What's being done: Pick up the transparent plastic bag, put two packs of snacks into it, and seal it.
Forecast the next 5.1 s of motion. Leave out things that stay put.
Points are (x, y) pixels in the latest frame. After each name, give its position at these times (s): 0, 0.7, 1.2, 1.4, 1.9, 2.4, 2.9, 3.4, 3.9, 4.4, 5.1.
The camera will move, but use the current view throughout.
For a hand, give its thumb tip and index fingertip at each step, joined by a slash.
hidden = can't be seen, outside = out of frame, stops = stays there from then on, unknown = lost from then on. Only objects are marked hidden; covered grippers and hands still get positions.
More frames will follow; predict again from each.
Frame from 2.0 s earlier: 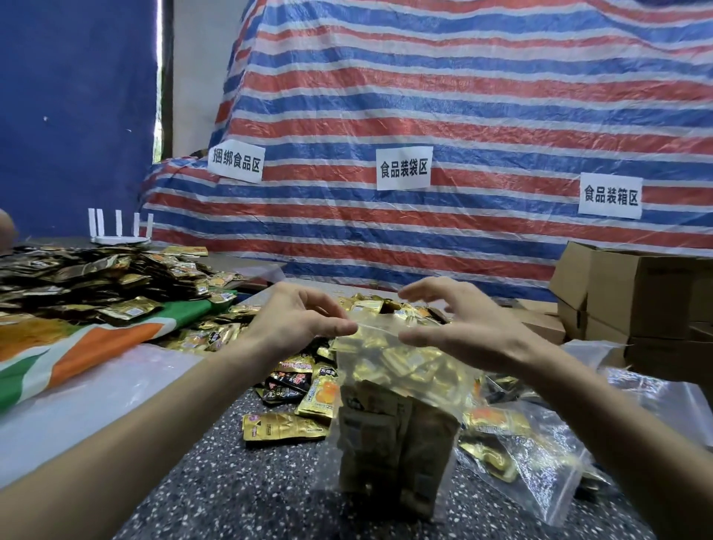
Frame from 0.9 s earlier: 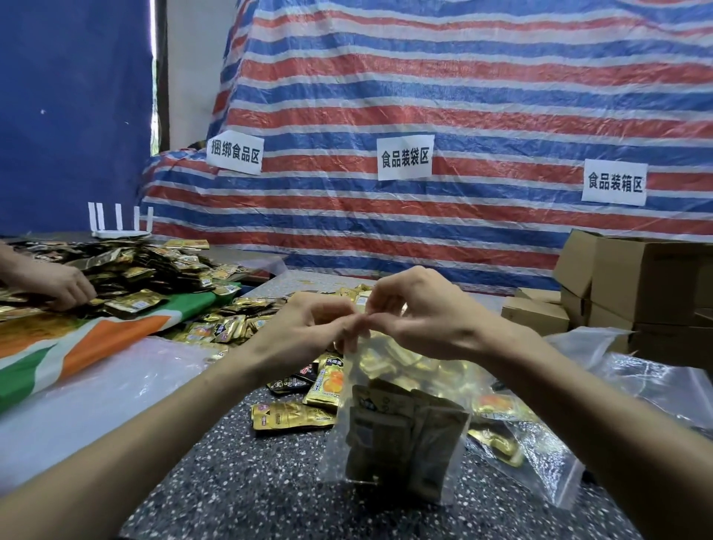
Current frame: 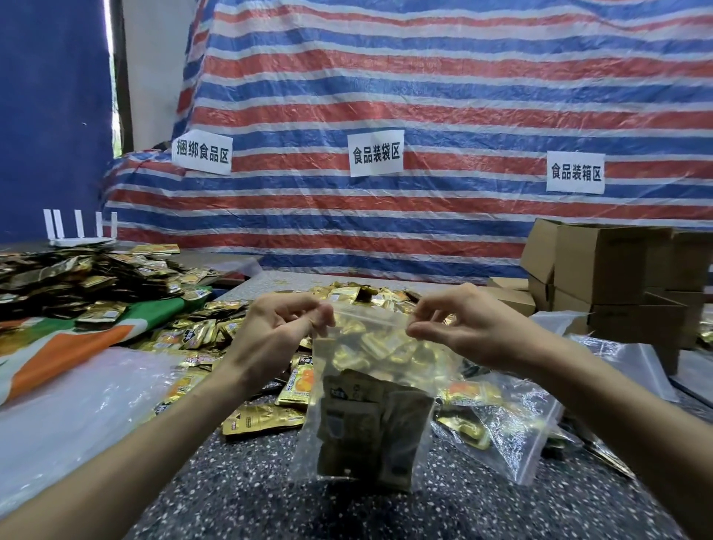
clear zip bag filled with snacks: (370, 401) (389, 398) (394, 395) (400, 399) (443, 330) (471, 307) (454, 335) stops
clear zip bag: hidden hidden hidden hidden hidden hidden hidden hidden hidden (71, 419) (324, 399)
left hand: (326, 306)/(335, 324) (327, 307)/(336, 323) (352, 311)/(367, 328) (366, 320)/(379, 336) (382, 349)/(371, 334) (416, 425)/(414, 429) (402, 408)/(402, 422) (363, 385)/(363, 381) (145, 409)/(120, 394) (129, 417)/(111, 422) (375, 387)/(375, 390)
right hand: (406, 330)/(407, 336) (461, 344)/(463, 351) (398, 482)/(399, 373) (406, 440)/(400, 414) (463, 338)/(459, 339) (505, 297)/(508, 298) (452, 310)/(446, 313) (384, 392)/(383, 383) (399, 425)/(392, 416) (410, 428)/(400, 420) (415, 412)/(415, 417)

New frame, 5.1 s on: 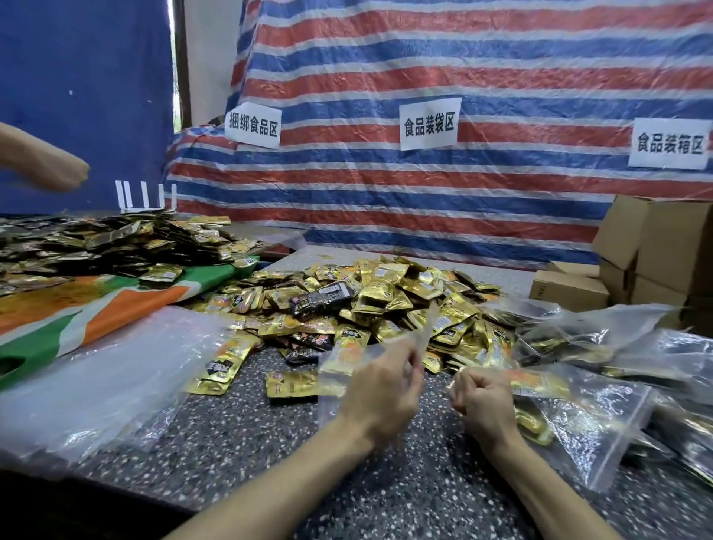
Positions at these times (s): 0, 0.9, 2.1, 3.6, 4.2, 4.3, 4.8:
clear zip bag: (368, 373) (368, 386) (397, 415) (398, 415) (410, 399) (407, 391) (421, 396)
long gold snack pack: (303, 385) (303, 385) (303, 385) (410, 362) (425, 391) (409, 396) (419, 436)
left hand: (422, 366)/(423, 369) (427, 379)/(419, 408) (342, 361)/(338, 354) (426, 309)/(383, 342) (403, 339)/(427, 345) (405, 319)/(434, 320) (356, 367)/(314, 369)
right hand: (463, 397)/(465, 403) (413, 402)/(416, 415) (465, 378)/(455, 386) (435, 379)/(430, 376) (441, 360)/(438, 351) (447, 362)/(444, 353) (459, 359)/(447, 353)

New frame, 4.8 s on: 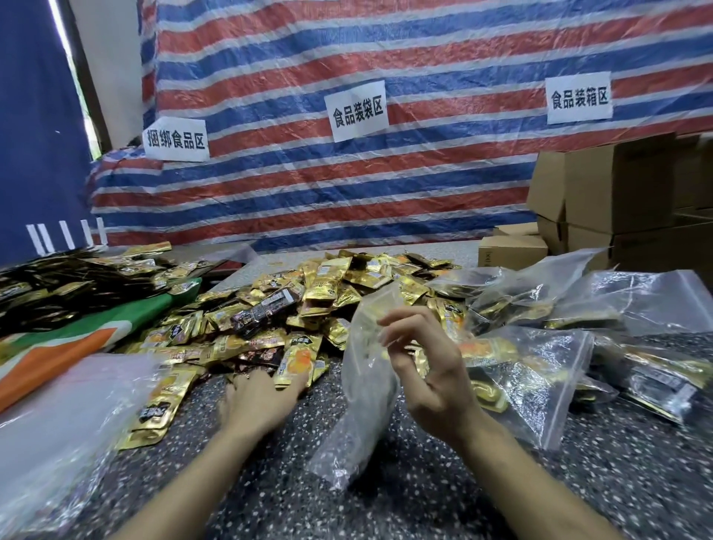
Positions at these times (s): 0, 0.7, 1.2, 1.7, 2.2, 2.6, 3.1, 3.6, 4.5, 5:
clear zip bag: (362, 395) (362, 407) (353, 432) (359, 421) (355, 399) (344, 381) (325, 405) (311, 397) (348, 412) (335, 392)
long gold snack pack: (362, 440) (377, 446) (370, 445) (372, 444) (343, 427) (328, 421) (318, 444) (293, 432) (332, 536) (307, 511)
gold snack pack with orange picture: (297, 361) (278, 356) (308, 323) (336, 339) (364, 332) (352, 391) (324, 418) (307, 411) (370, 429) (355, 418)
left hand: (308, 375)/(266, 386) (263, 350)/(253, 341) (269, 290)/(259, 279) (331, 307)/(322, 304) (370, 339)/(376, 326) (358, 380)/(331, 386) (304, 388)/(267, 392) (247, 359)/(238, 367) (265, 299)/(263, 313) (257, 290)/(257, 302)
right hand: (394, 346)/(383, 342) (377, 363)/(367, 359) (368, 371)/(355, 360) (380, 364)/(370, 366) (381, 342)/(373, 329) (380, 345)/(374, 330) (349, 396)/(365, 384) (359, 379)/(358, 380) (424, 295)/(409, 288) (399, 295)/(385, 277)

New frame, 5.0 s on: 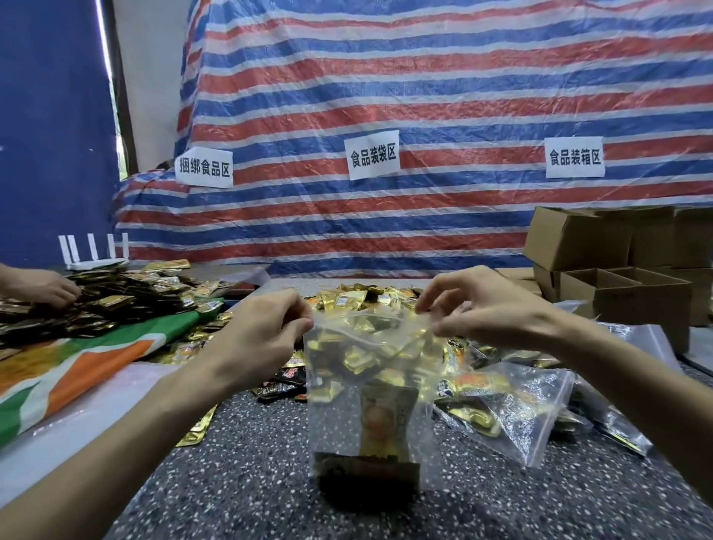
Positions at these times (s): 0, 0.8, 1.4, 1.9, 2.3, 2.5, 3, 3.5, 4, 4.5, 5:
clear zip bag: (370, 403) (363, 417) (368, 421) (371, 412) (372, 409) (371, 409) (382, 414) (402, 416) (480, 255) (472, 315) (478, 317)
long gold snack pack: (367, 473) (360, 483) (363, 488) (368, 481) (367, 480) (368, 477) (372, 478) (400, 467) hidden hidden hidden
left hand: (312, 319)/(312, 329) (319, 338)/(314, 347) (324, 338)/(321, 352) (320, 337)/(326, 343) (320, 335)/(324, 342) (312, 334)/(320, 340) (347, 338)/(349, 353) (380, 357)/(380, 342) (407, 420)/(407, 410) (404, 428)/(405, 427) (360, 398)/(363, 395)
right hand: (422, 331)/(411, 317) (317, 330)/(318, 335) (334, 338)/(333, 339) (382, 337)/(387, 342) (418, 337)/(419, 339) (442, 341)/(443, 344) (431, 410)/(432, 326) (413, 428)/(422, 429) (496, 259)/(501, 272) (475, 309)/(486, 297) (392, 399)/(388, 399)

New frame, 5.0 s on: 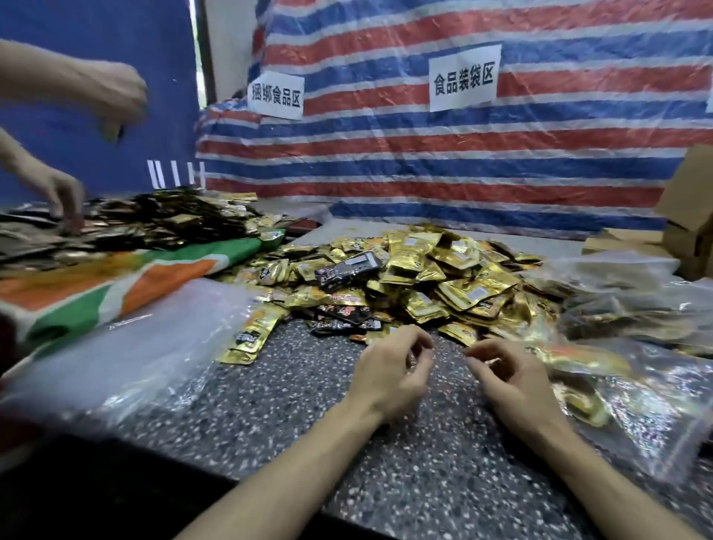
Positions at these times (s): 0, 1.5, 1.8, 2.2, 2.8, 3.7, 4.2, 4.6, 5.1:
clear zip bag: hidden (341, 345) (471, 352) (456, 382) (421, 394) (428, 373) (448, 343) (433, 306) (423, 291)
gold snack pack with barcode: (412, 249) (412, 249) (412, 249) (412, 249) (412, 249) (412, 249) (421, 245) (414, 216) (444, 211)
left hand: (427, 349)/(431, 347) (370, 318)/(376, 314) (466, 403)/(478, 401) (454, 350)/(456, 360) (455, 368)/(417, 372) (413, 264)/(402, 268) (422, 264)/(417, 241) (392, 184)/(395, 199) (441, 161)/(437, 179)
right hand: (466, 358)/(462, 357) (472, 347)/(466, 344) (501, 330)/(477, 331) (469, 359)/(471, 354) (486, 368)/(471, 358) (509, 350)/(502, 355) (507, 328)/(501, 330) (488, 254)/(481, 264) (470, 263)/(468, 265)

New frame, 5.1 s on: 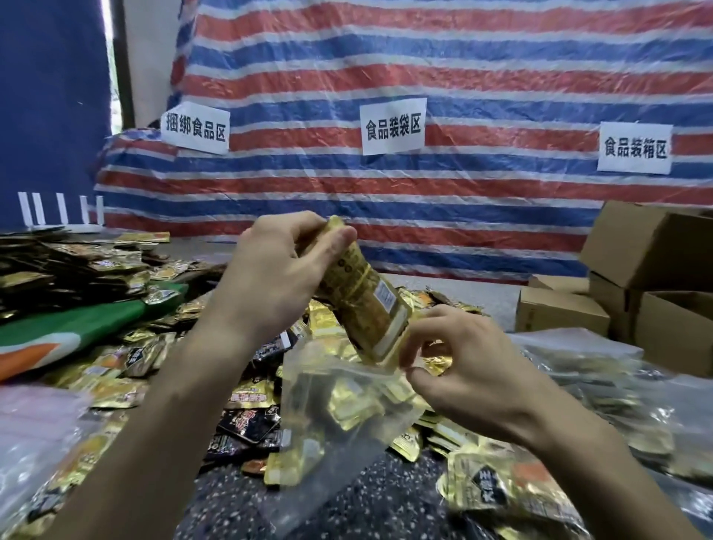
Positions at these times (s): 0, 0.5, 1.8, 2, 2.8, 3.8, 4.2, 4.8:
clear zip bag: (334, 421) (340, 406) (424, 432) (423, 434) (441, 442) (445, 444) (421, 440) (431, 421)
gold snack pack with barcode: (362, 295) (373, 351) (411, 483) (411, 485) (422, 493) (399, 476) (372, 448) (372, 440)
gold snack pack with red lettering: hidden hidden (339, 305) (355, 259) (410, 340) (443, 515) (386, 508) (401, 502)
left hand: (353, 227)/(351, 249) (413, 293)/(389, 292) (325, 282)/(333, 291) (329, 227)/(337, 232) (405, 280)/(393, 292) (380, 352)/(380, 357) (352, 342)/(360, 309) (329, 343)/(319, 321)
right hand: (401, 369)/(398, 377) (404, 350)/(410, 353) (439, 323)/(447, 330) (438, 325)/(446, 331) (431, 321)/(440, 323) (486, 359)/(502, 363) (511, 380)/(497, 365) (545, 356)/(522, 306)

